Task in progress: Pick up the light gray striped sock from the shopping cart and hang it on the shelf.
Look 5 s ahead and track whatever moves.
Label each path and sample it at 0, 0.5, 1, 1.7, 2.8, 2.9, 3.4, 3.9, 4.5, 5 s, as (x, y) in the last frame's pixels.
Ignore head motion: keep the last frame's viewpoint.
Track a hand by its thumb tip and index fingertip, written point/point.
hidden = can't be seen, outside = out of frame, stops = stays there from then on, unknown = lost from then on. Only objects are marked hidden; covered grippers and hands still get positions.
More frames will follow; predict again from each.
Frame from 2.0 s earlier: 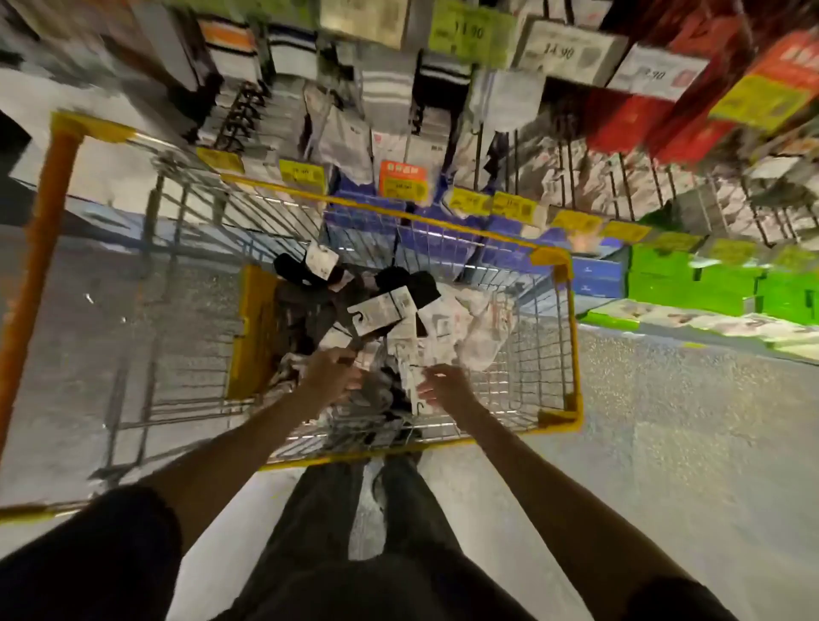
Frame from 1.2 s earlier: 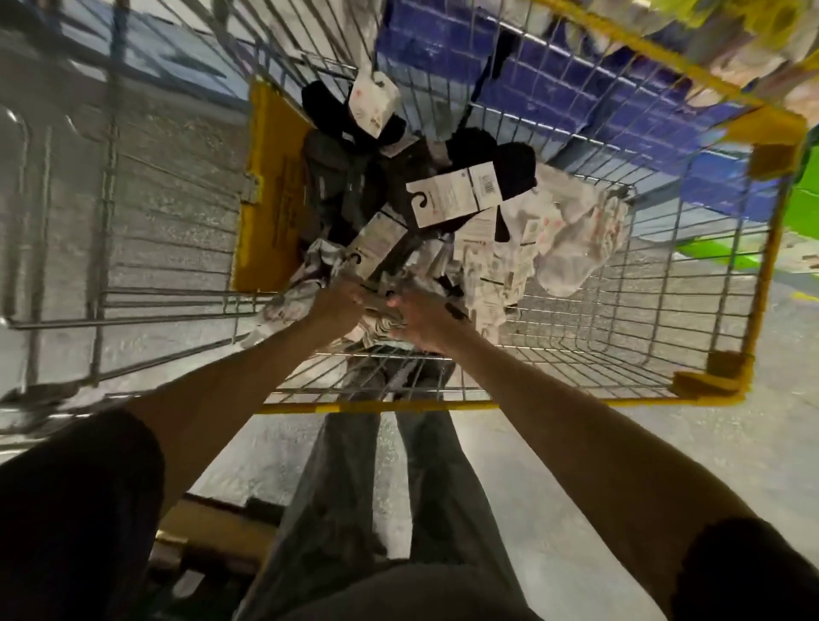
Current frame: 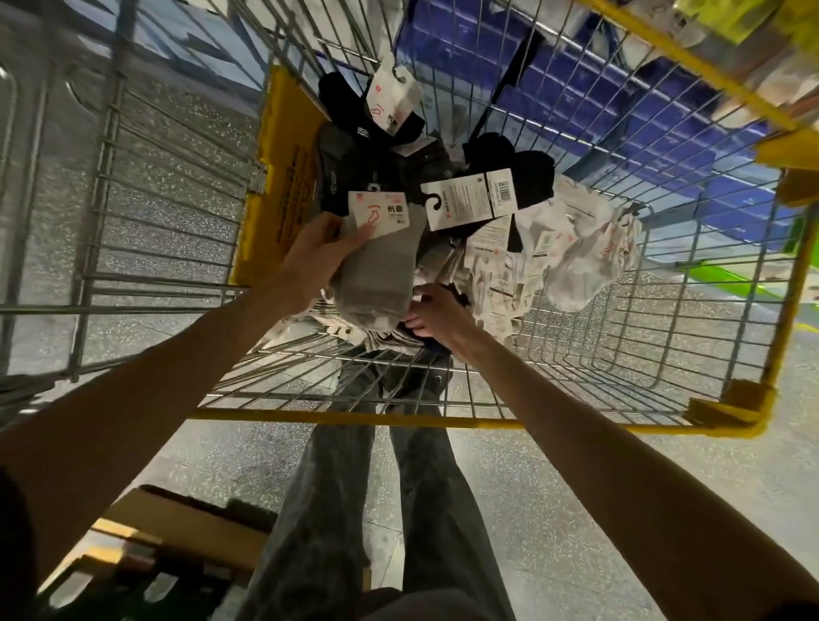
light gray sock with white stripes: hidden hidden hidden hidden (327, 297) (323, 298) (324, 292) (434, 231) (611, 96) outside
plain light gray sock: (379, 260) (343, 256) (341, 237) (347, 218) (311, 152) (309, 148) (306, 142) (313, 94) outside outside
plain light gray sock: hidden (359, 327) (451, 305) (385, 264) (343, 197) (342, 196) (338, 193) (344, 144) (478, 27) outside
left hand: (372, 227)/(362, 230) (329, 213)/(307, 196) (331, 228)/(338, 209) (386, 222)/(391, 223) (331, 150)/(325, 148) (334, 156)/(326, 151) (330, 155)/(320, 150) (338, 110)/(323, 110) outside unknown
right hand: (404, 302)/(407, 298) (352, 332)/(367, 307) (465, 303)/(450, 290) (393, 273)/(389, 250) (346, 333)/(347, 296) (346, 337)/(340, 289) (333, 321)/(311, 292) (462, 206)/(458, 177) outside unknown

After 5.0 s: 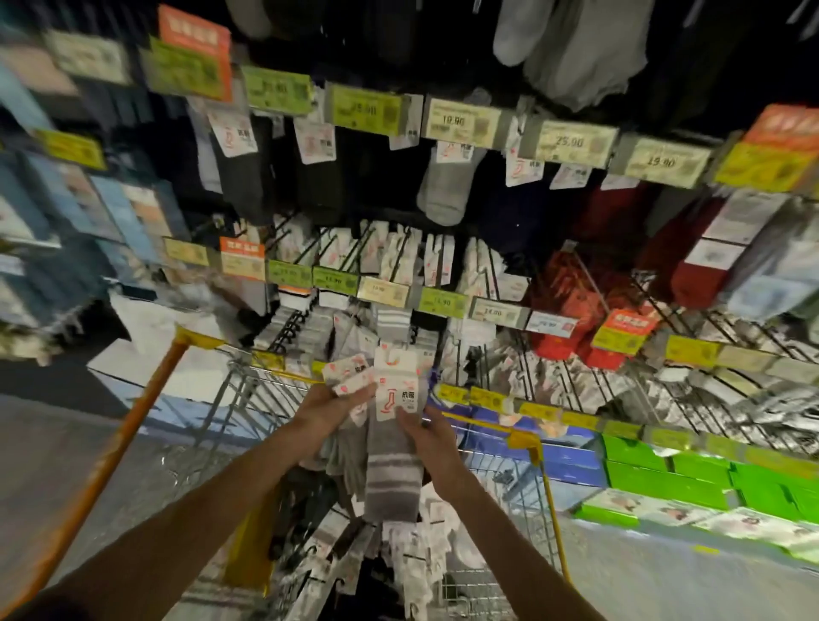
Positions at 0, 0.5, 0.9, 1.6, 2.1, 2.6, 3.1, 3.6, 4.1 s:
light gray sock with white stripes: (394, 442) (379, 404) (371, 369) (374, 353) (378, 353) (377, 329) (384, 323) (384, 323) hidden
plain light gray sock: (340, 410) (328, 377) (324, 359) (335, 333) (341, 338) (335, 349) (334, 365) (301, 382) (366, 296)
plain light gray sock: (354, 429) (339, 392) (333, 369) (340, 343) (346, 345) (348, 354) (345, 371) (327, 393) (405, 316)
left hand: (375, 391)/(371, 388) (356, 358)/(353, 358) (353, 332)/(348, 330) (356, 313)/(350, 324) (359, 317)/(352, 324) (346, 327)/(340, 336) (358, 346)/(359, 343) (359, 354)/(357, 353) (419, 268)/(410, 266)
right hand: (398, 414)/(395, 407) (382, 381)/(385, 378) (374, 355)/(376, 348) (381, 329)/(383, 325) (388, 323)/(389, 324) (391, 314)/(390, 313) (379, 343)/(373, 343) (358, 338)/(358, 336) (439, 236)/(430, 237)

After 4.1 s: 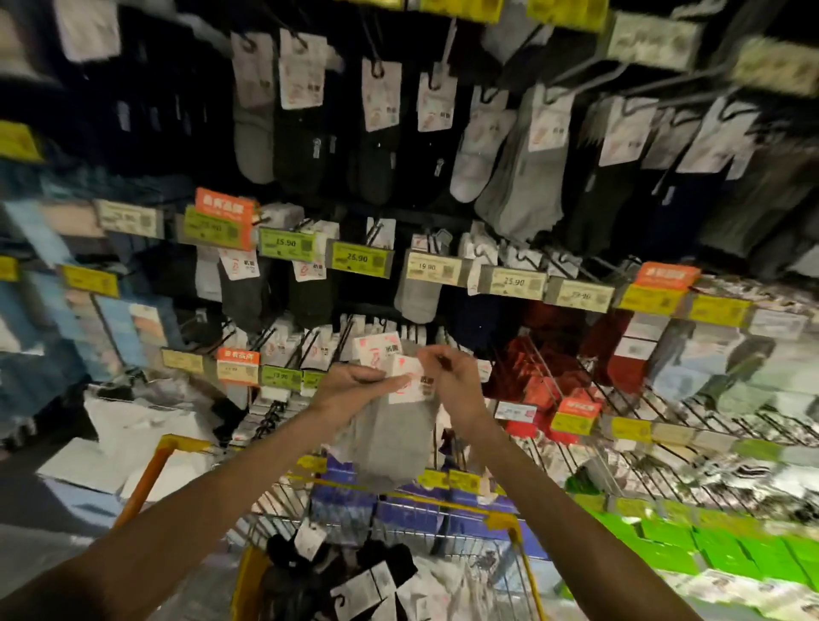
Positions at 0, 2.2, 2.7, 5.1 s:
plain light gray sock: (363, 410) (372, 337) (397, 347) hidden
plain light gray sock: (397, 425) (422, 322) (424, 251) hidden
left hand: (408, 385)/(399, 381) (388, 324)/(385, 318) (407, 347)/(411, 342) unknown
right hand: (421, 355)/(414, 356) (441, 275)/(446, 283) (425, 303)/(421, 299) unknown

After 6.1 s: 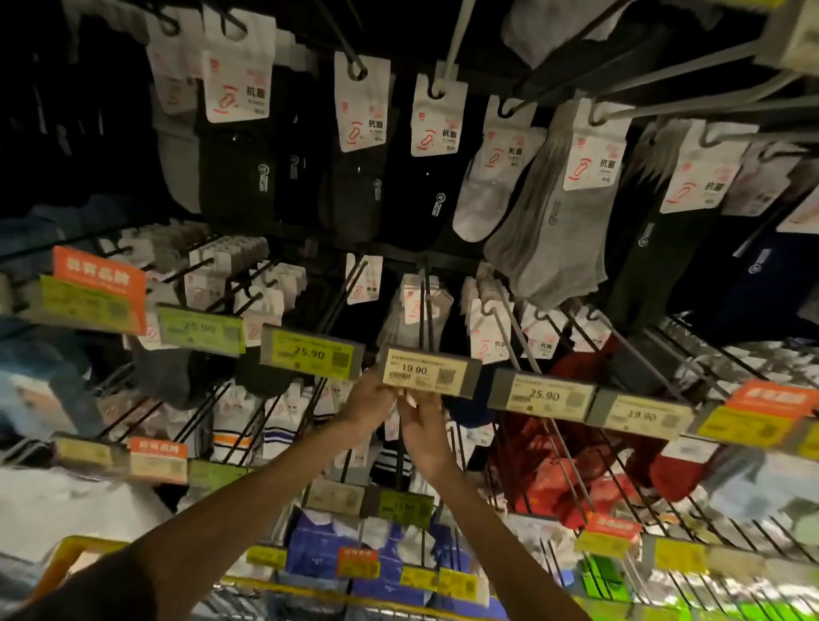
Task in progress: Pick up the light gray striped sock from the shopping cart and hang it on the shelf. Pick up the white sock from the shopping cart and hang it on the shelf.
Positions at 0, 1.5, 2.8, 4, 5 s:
left hand: (399, 384)/(413, 380) outside outside outside outside
right hand: (402, 398)/(401, 377) outside outside outside outside

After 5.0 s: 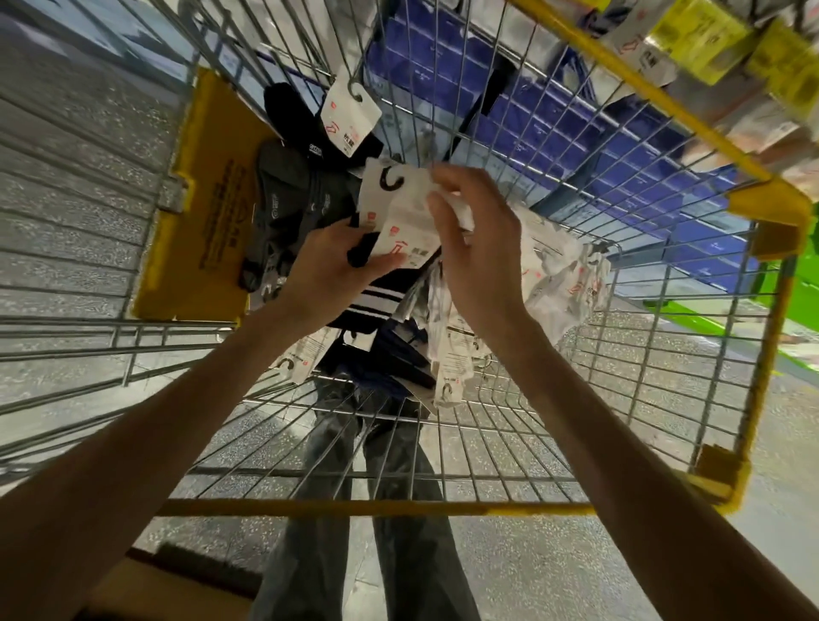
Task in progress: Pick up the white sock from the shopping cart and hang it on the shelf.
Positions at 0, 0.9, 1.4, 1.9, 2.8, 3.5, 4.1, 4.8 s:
white ankle sock: (452, 335) (458, 315) (424, 402) hidden hidden hidden hidden hidden
black sock with white stripes: (358, 275) (351, 272) (362, 218) hidden hidden hidden hidden hidden
black sock with white stripes: (394, 262) (381, 280) (402, 217) hidden hidden hidden hidden hidden
left hand: (401, 255)/(394, 232) (386, 253)/(375, 238) (412, 186)/(411, 178) unknown
right hand: (439, 195)/(434, 175) (446, 337)/(448, 338) (507, 399)/(503, 356) unknown

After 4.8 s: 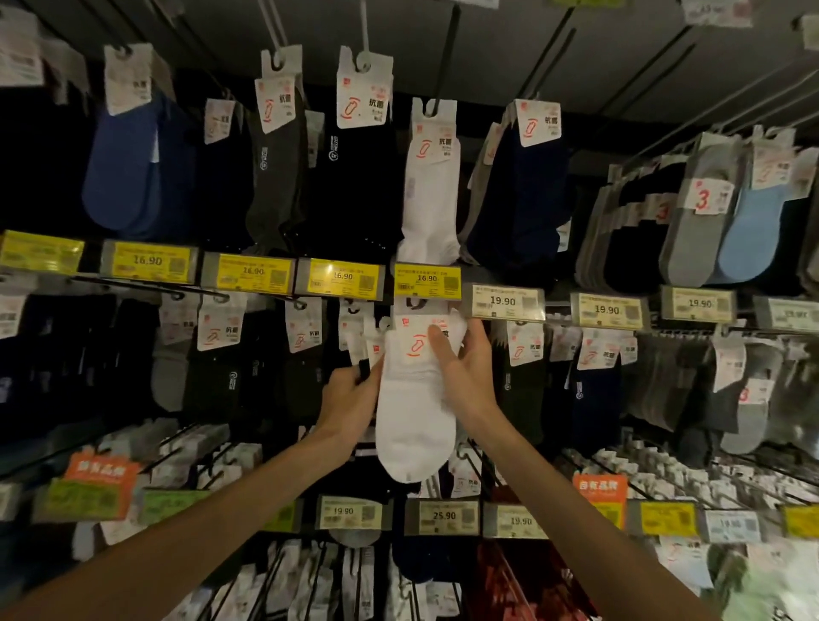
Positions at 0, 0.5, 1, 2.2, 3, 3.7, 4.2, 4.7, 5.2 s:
white ankle sock: (417, 397) (411, 378) (392, 364) (396, 363) (397, 365) (400, 349) stops
black sock with white stripes: (365, 416) (339, 407) (305, 416) (310, 418) (315, 414) (303, 416) (303, 419) (304, 424) (162, 602)
black sock with white stripes: (374, 403) (361, 411) (323, 417) (330, 416) (335, 413) (325, 415) (323, 418) (336, 421) (244, 593)
left hand: (389, 352)/(393, 383) (350, 358)/(350, 372) (315, 372)/(315, 383) (328, 374)/(330, 380) (332, 369)/(335, 372) (321, 370)/(324, 375) (329, 380)/(332, 379) (334, 385)/(344, 372) (221, 530)/(234, 521)
right hand: (432, 329)/(440, 313) (423, 323)/(423, 308) (398, 352)/(434, 319) (389, 343)/(397, 338) (392, 345)/(394, 346) (404, 372)/(423, 336) (389, 380)/(391, 351) (337, 400)/(362, 368) (273, 544)/(300, 499)

